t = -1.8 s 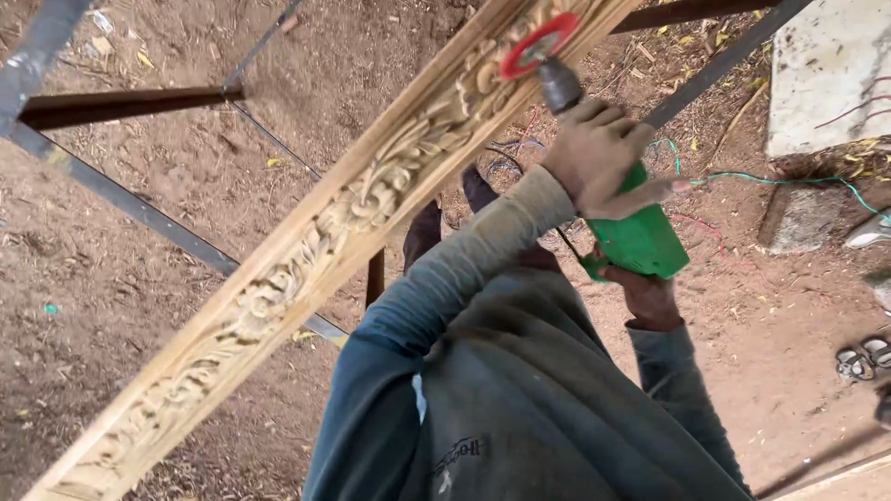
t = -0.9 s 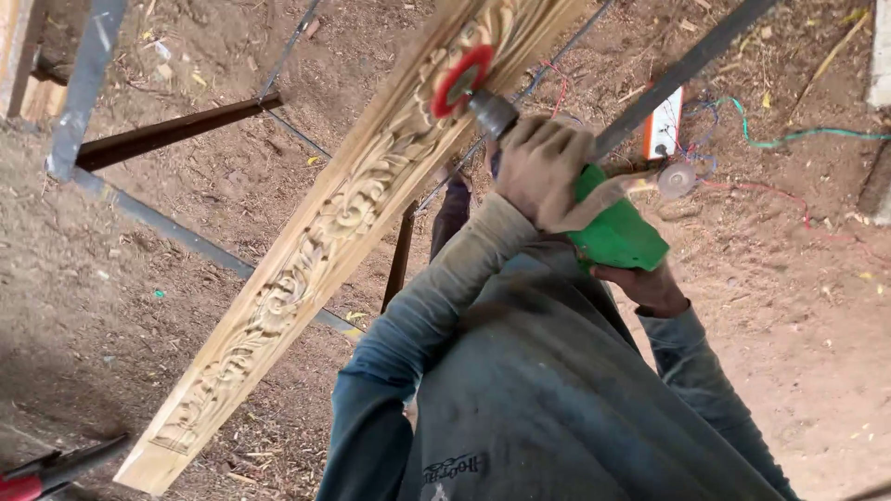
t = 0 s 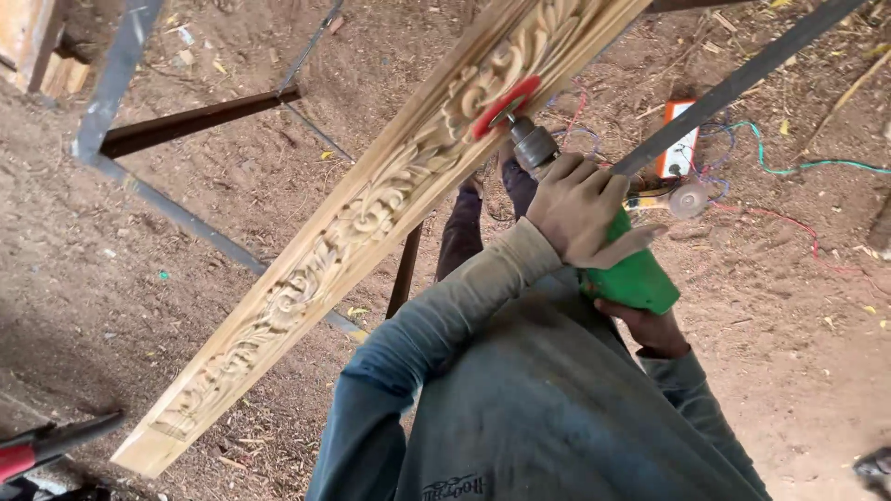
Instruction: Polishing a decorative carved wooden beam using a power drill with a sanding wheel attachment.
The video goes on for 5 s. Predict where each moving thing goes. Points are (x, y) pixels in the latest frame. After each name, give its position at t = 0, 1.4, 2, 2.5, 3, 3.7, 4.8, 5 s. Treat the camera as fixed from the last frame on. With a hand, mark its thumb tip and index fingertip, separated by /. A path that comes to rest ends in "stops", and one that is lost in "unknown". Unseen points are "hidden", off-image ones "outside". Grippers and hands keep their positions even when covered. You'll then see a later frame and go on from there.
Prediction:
green power drill with red sanding wheel: (618, 264) (704, 163) (740, 119) (761, 115) outside (690, 77) (624, 117) (642, 146)
left hand: (656, 234)/(612, 196) (727, 107)/(664, 85) (736, 55)/outside (761, 41)/outside unknown
right hand: (596, 303)/(595, 284) (706, 224)/(701, 180) (753, 185)/(733, 137) (756, 183)/(740, 122) (831, 79)/(817, 39) (760, 134)/(708, 89) (669, 176)/(642, 148) (659, 208)/(638, 178)

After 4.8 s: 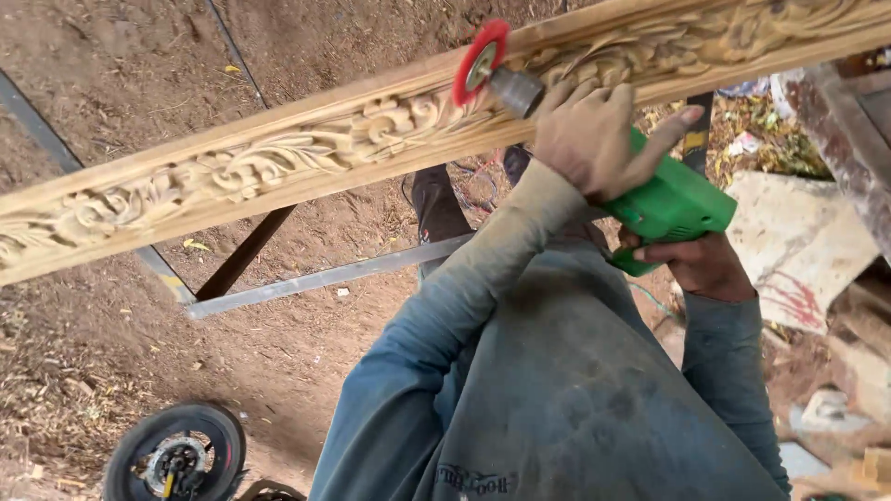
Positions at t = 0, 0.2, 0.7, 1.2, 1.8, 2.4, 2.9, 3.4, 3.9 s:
green power drill with red sanding wheel: (654, 192) (649, 224) (646, 230) (649, 234) (650, 230) (657, 228) (655, 226) (666, 234) (654, 236)
left hand: (688, 132)/(624, 106) (705, 162)/(643, 147) (706, 171)/(636, 165) (706, 177)/(633, 162) (709, 182)/(662, 150) (727, 180)/(655, 153) (715, 180)/(672, 151) (735, 183)/(667, 150) (717, 197)/(687, 148)
right hand: (642, 259)/(635, 225) (617, 281)/(620, 248) (615, 280)/(621, 235) (619, 282)/(622, 233) (614, 276)/(618, 233) (620, 273)/(632, 226) (617, 273)/(624, 225) (620, 276)/(631, 227) (599, 273)/(613, 244)

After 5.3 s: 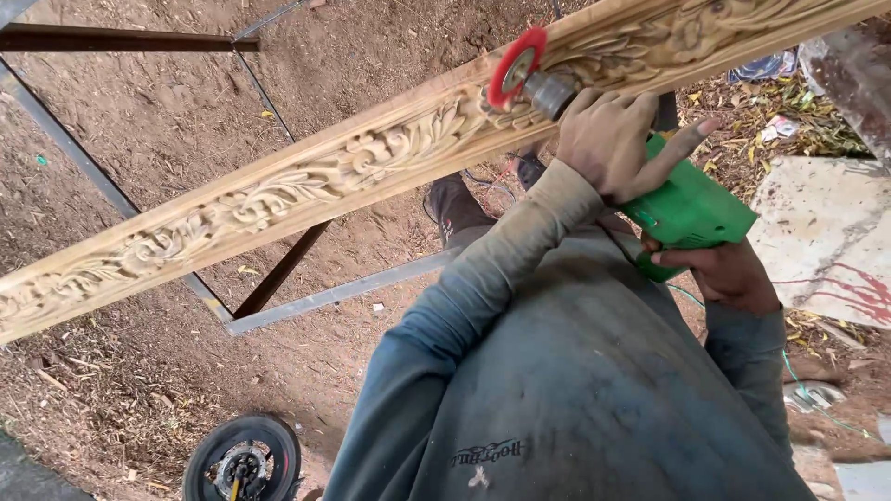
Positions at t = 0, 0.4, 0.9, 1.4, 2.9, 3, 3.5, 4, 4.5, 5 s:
green power drill with red sanding wheel: (674, 199) (673, 205) (655, 239) (641, 223) (701, 176) (696, 182) (622, 258) (590, 231) (565, 232) (566, 225)
left hand: (700, 140)/(649, 124) (698, 148)/(648, 135) (680, 183)/(626, 169) (678, 167)/(635, 134) (692, 118)/(687, 74) (688, 129)/(642, 83) (652, 211)/(607, 184) (651, 199)/(613, 167) (633, 213)/(599, 174) (631, 205)/(606, 169)
right hand: (659, 262)/(655, 217) (656, 262)/(652, 204) (642, 287)/(639, 247) (617, 276)/(619, 230) (705, 233)/(691, 185) (709, 245)/(699, 197) (597, 295)/(602, 263) (551, 272)/(564, 240) (524, 267)/(543, 239) (522, 264)/(545, 234)

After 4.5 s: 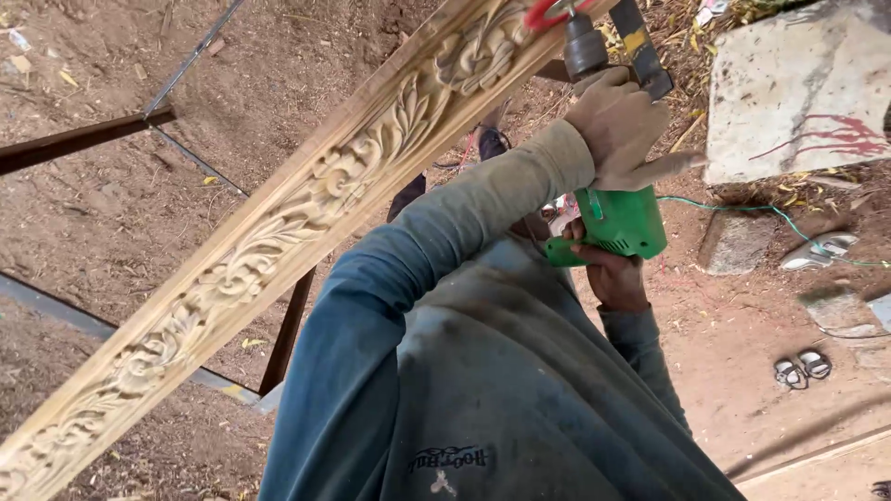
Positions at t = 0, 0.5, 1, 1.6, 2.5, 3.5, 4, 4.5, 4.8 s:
green power drill with red sanding wheel: (617, 206) (617, 198) (593, 202) (568, 215) (586, 204) (580, 205) (565, 204) (571, 189) (581, 189)
left hand: (695, 166)/(637, 138) (693, 159)/(643, 132) (668, 165)/(624, 134) (629, 184)/(586, 150) (639, 163)/(596, 134) (644, 160)/(589, 143) (637, 168)/(581, 150) (637, 152)/(578, 129) (639, 139)/(580, 126)
right hand: (579, 252)/(590, 219) (579, 250)/(593, 214) (554, 250)/(566, 213) (528, 260)/(537, 235) (550, 249)/(559, 223) (543, 252)/(550, 224) (530, 252)/(540, 216) (537, 242)/(546, 207) (549, 241)/(558, 202)

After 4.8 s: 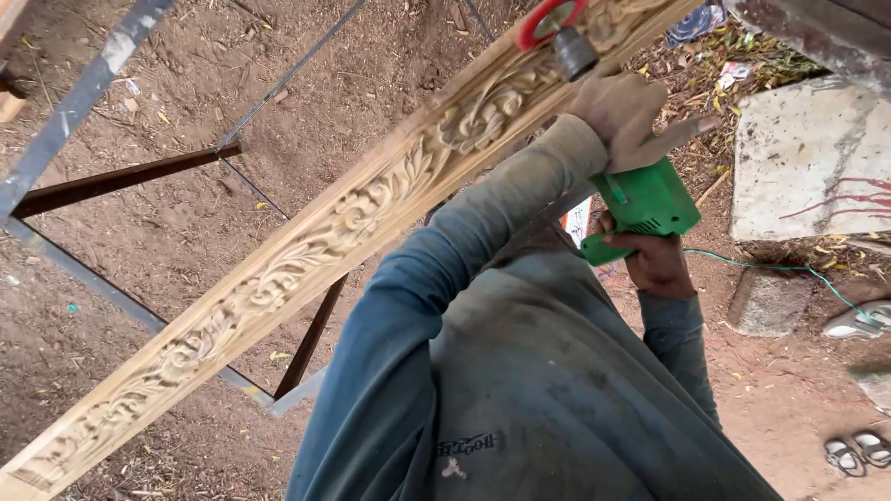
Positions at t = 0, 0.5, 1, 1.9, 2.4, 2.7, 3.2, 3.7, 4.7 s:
green power drill with red sanding wheel: (640, 185) (644, 182) (648, 186) (616, 207) (641, 209) (639, 218) (682, 160) (718, 123) (685, 173)
left hand: (699, 129)/(638, 124) (707, 123)/(644, 123) (705, 125)/(649, 122) (655, 161)/(632, 143) (686, 155)/(649, 141) (680, 164)/(646, 144) (721, 90)/(675, 84) (741, 54)/(753, 16) (720, 116)/(671, 88)
right hand: (608, 239)/(616, 201) (613, 241)/(619, 207) (623, 247)/(629, 216) (589, 264)/(601, 240) (616, 261)/(624, 234) (615, 266)/(628, 233) (655, 221)/(659, 193) (699, 186)/(700, 134) (655, 229)/(661, 200)

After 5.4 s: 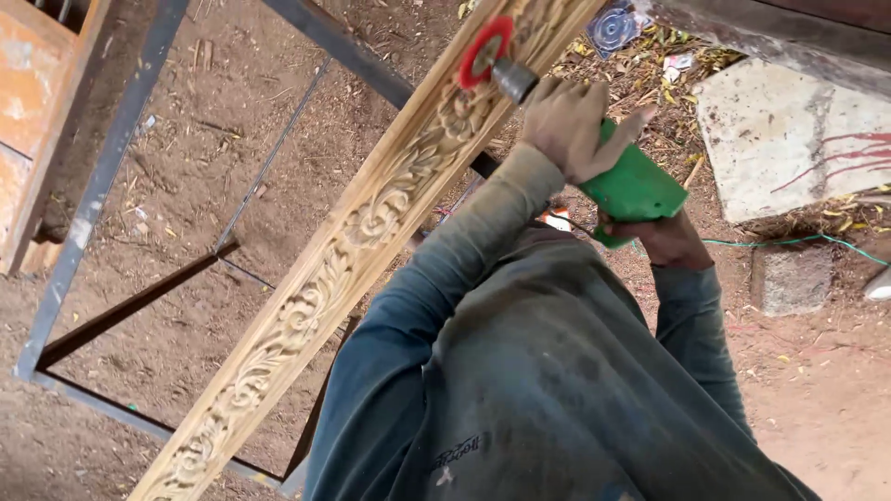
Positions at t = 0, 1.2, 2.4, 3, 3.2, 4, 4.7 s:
green power drill with red sanding wheel: (622, 178) (681, 50) (621, 155) (594, 174) (592, 174) (632, 149) (615, 147)
right hand: (612, 232)/(612, 197) (693, 124)/(679, 99) (615, 210)/(611, 170) (583, 228)/(581, 207) (584, 230)/(580, 207) (632, 213)/(622, 171) (611, 202)/(607, 176)

